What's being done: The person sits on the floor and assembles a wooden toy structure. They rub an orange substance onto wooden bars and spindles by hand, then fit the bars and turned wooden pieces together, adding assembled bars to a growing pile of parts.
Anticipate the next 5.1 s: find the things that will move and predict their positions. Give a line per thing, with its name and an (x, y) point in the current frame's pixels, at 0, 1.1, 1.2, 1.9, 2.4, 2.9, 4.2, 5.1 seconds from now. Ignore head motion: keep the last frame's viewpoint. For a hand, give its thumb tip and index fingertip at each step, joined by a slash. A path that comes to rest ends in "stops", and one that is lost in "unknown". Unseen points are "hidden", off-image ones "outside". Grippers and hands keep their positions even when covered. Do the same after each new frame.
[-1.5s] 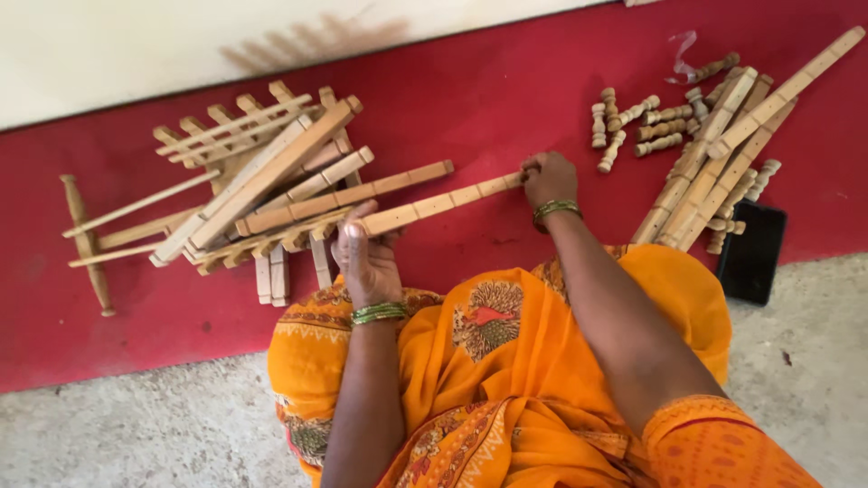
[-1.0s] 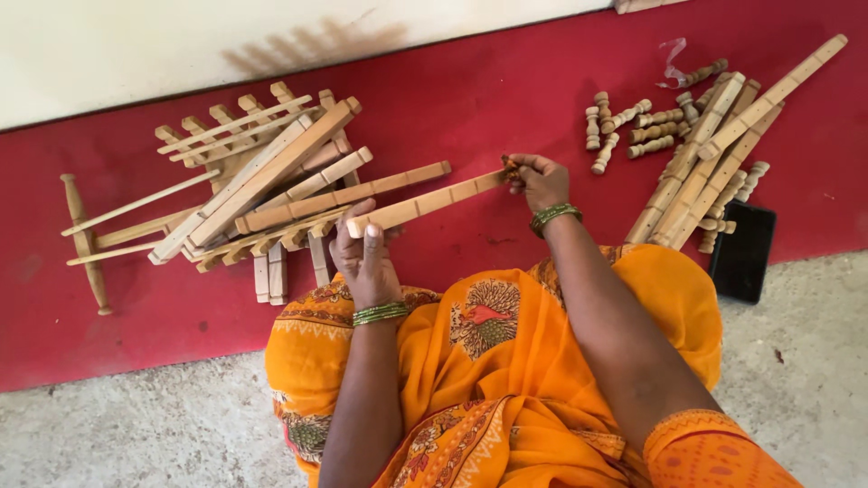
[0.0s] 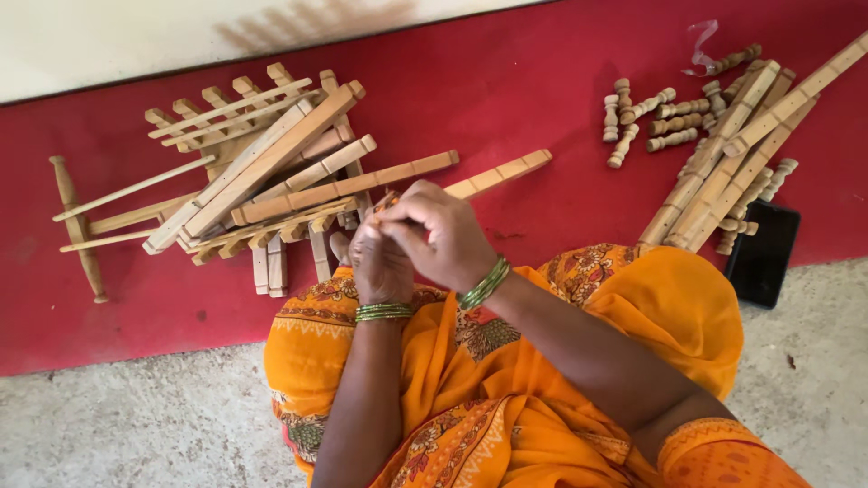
grooved square wooden bar: (461, 190) (501, 177) (535, 153) (485, 209) (425, 238) (437, 262) (497, 203) (509, 215)
small orange-stained rag: (388, 203) (617, 133) (621, 125) (471, 168) (501, 236) (491, 248) (492, 289) (502, 308)
left hand: (373, 223)/(384, 200) (388, 224)/(381, 217) (416, 227)/(408, 217) (472, 274)/(441, 222) (430, 252)/(409, 222) (462, 277)/(449, 257) (481, 270)/(507, 274) (496, 275)/(516, 284)
right hand: (386, 223)/(388, 222) (615, 144)/(618, 126) (631, 127)/(636, 110) (506, 167)/(497, 172) (503, 232)/(505, 194) (492, 254)/(486, 237) (502, 290)/(502, 284) (509, 311)/(507, 308)

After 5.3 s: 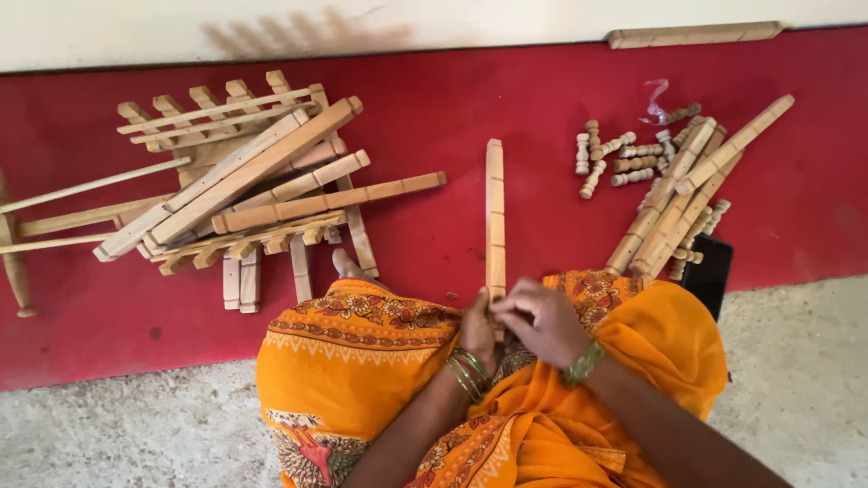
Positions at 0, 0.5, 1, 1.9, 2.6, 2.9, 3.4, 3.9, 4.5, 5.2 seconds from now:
grooved square wooden bar: (495, 228) (498, 232) (497, 230) (496, 232) (497, 232) (497, 228) (496, 221) (485, 182) (500, 156) (538, 163)
small orange-stained rag: (495, 268) (496, 145) hidden hidden (494, 184) (493, 150) (525, 242) (483, 282) (482, 292) (528, 223)
left hand: (482, 284)/(511, 304) (485, 288)/(513, 302) (487, 283)/(512, 306) (485, 285)/(509, 312) (485, 287)/(511, 315) (485, 286)/(513, 305) (502, 281)/(505, 290) (470, 265)/(490, 255) (467, 263)/(487, 246) (477, 274)/(501, 253)
right hand: (498, 314)/(497, 313) (483, 141)/(485, 140) (489, 293)/(493, 295) (482, 164)/(482, 163) (487, 185)/(493, 186) (481, 151)/(484, 148) (525, 241)/(528, 239) (485, 293)/(488, 291) (472, 305)/(483, 306) (513, 221)/(538, 237)

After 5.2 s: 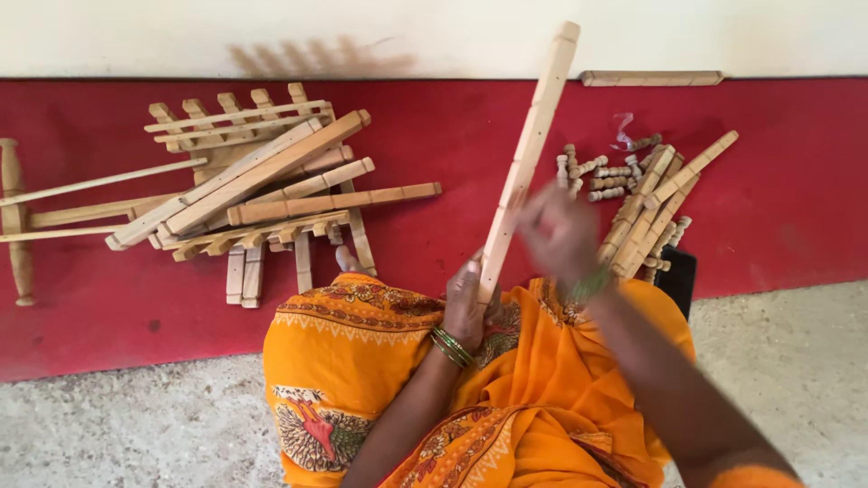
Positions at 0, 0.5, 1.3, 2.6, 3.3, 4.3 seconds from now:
grooved square wooden bar: (526, 165) (455, 136) (502, 153) (563, 177) (580, 185) (557, 175)
small orange-stained rag: (519, 210) (533, 252) (499, 265) (603, 116) (636, 102) (502, 274)
left hand: (473, 263)/(493, 248) (492, 265)/(494, 260) (501, 279)/(493, 247) (517, 305)/(515, 258) (517, 307)/(519, 256) (517, 293)/(521, 257)
right hand: (507, 208)/(528, 223) (535, 262)/(537, 260) (501, 282)/(501, 277) (598, 121)/(598, 136) (643, 101)/(641, 114) (501, 280)/(502, 278)

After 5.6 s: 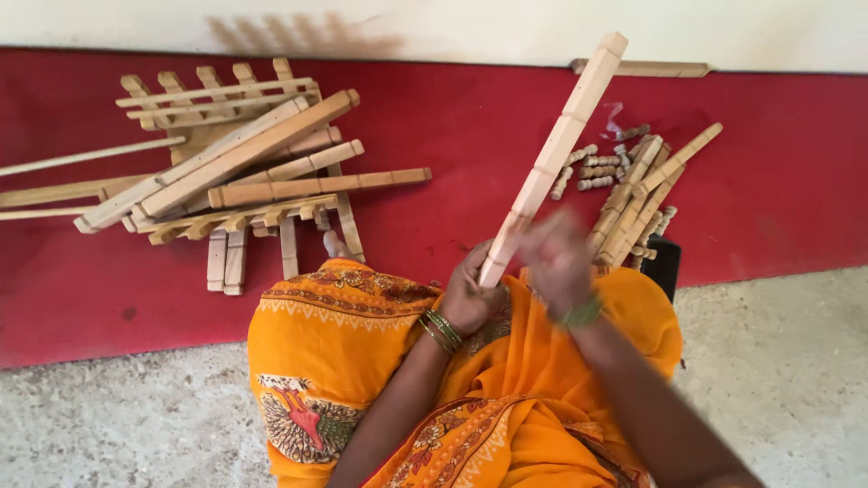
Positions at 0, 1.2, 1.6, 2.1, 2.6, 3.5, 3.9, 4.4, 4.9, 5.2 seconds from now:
grooved square wooden bar: (551, 161) (542, 180) (287, 111) (194, 157) (106, 133) stops
grooved square wooden bar with holes: (678, 159) (678, 159) (678, 159) (678, 159) (685, 151) (503, 109) (432, 190) (419, 177) (423, 181) (425, 183)
small orange-stained rag: (518, 230) (593, 113) (511, 234) (515, 214) (519, 206) (528, 189) (502, 201) (469, 189) (419, 189) (362, 177)
left hand: (504, 290)/(508, 243) (511, 288)/(509, 238) (365, 188)/(327, 177) (277, 139)/(293, 150) (321, 135)/(338, 152) (431, 183)/(406, 127) (433, 185)/(424, 161) (404, 161)/(398, 145) (340, 146)/(358, 135) (340, 147)/(360, 128)
right hand: (514, 237)/(533, 250) (596, 113)/(599, 111) (506, 226)/(503, 218) (519, 200)/(516, 197) (659, 175)/(675, 177) (507, 198)/(512, 183) (497, 199)/(493, 190) (475, 197)/(470, 186) (421, 186)/(416, 180) (372, 180)/(373, 174)

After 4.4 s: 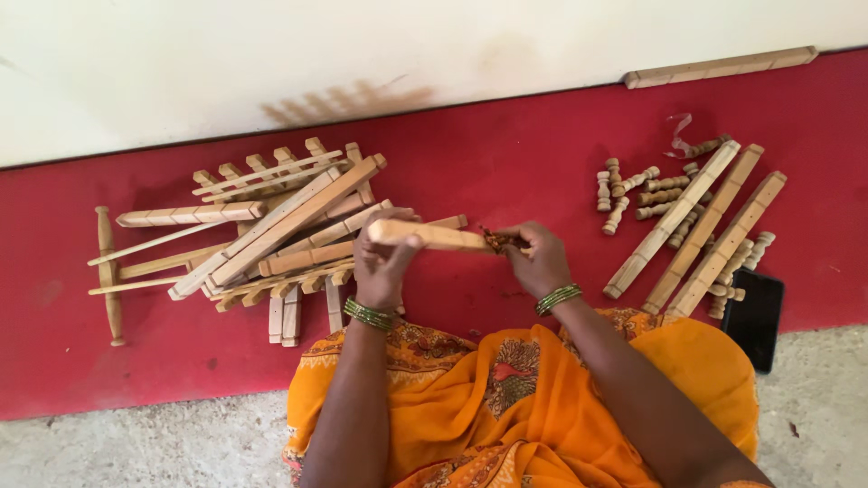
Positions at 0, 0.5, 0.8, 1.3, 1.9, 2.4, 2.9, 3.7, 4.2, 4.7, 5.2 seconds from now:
grooved square wooden bar with holes: (441, 237) (433, 252) (432, 256) (432, 251) (419, 254) (408, 254) (409, 255) (410, 257) (433, 257) stops
small orange-stained rag: (499, 240) (439, 251) (374, 254) (507, 245) (505, 252) (488, 251) (487, 252) (482, 251) (372, 255) (524, 256) (375, 261)
left hand: (413, 235)/(408, 219) (349, 230)/(366, 216) (347, 232)/(364, 213) (354, 231)/(375, 214) (344, 230)/(364, 212) (349, 229)/(370, 214) (349, 228)/(371, 214) (355, 233)/(373, 216) (356, 236)/(371, 211) (367, 237)/(390, 210) (369, 242)/(385, 213)
right hand: (506, 247)/(500, 237) (441, 248)/(436, 242) (383, 256)/(384, 250) (512, 246)/(507, 239) (505, 259)/(501, 248) (497, 247)/(501, 239) (497, 252)/(500, 246) (482, 255)/(484, 252) (377, 249)/(375, 250) (524, 253)/(522, 249) (384, 263)/(383, 262)

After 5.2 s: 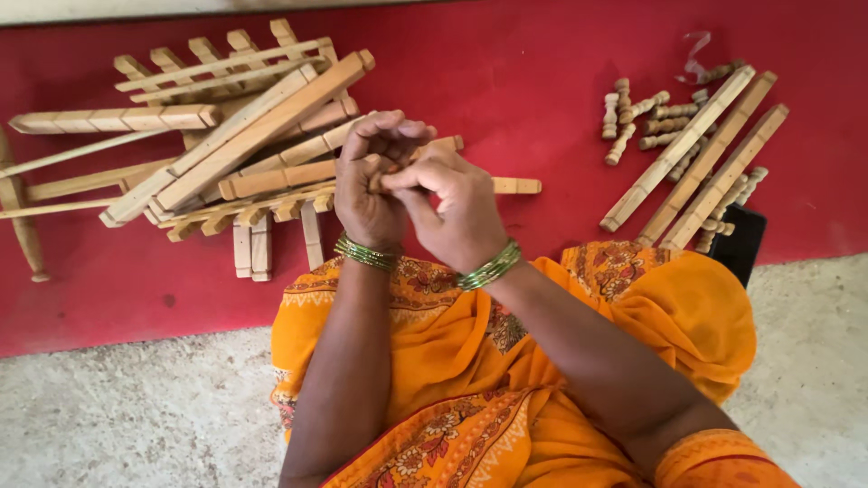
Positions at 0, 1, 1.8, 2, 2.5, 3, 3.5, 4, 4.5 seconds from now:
grooved square wooden bar with holes: (456, 184) (458, 185) (425, 176) (438, 184) (425, 175) (449, 178) (446, 185) (447, 174) (445, 181)
small orange-stained rag: (384, 180) (378, 182) (461, 184) (403, 170) (464, 177) (538, 176) (396, 194) (495, 175) (517, 175)
left hand: (371, 158)/(393, 121) (363, 155)/(380, 120) (342, 145)/(358, 125) (354, 158)/(366, 123) (346, 152)/(367, 132) (351, 154)/(370, 128) (377, 175)/(397, 151) (376, 165)/(396, 148) (381, 168)/(403, 152)
right hand: (395, 184)/(394, 182) (391, 186)/(390, 180) (465, 181)/(465, 176) (417, 171)/(410, 162) (460, 174)/(457, 174) (539, 169)/(537, 163) (412, 197)/(402, 194) (501, 166)/(496, 166) (521, 166)/(516, 162)

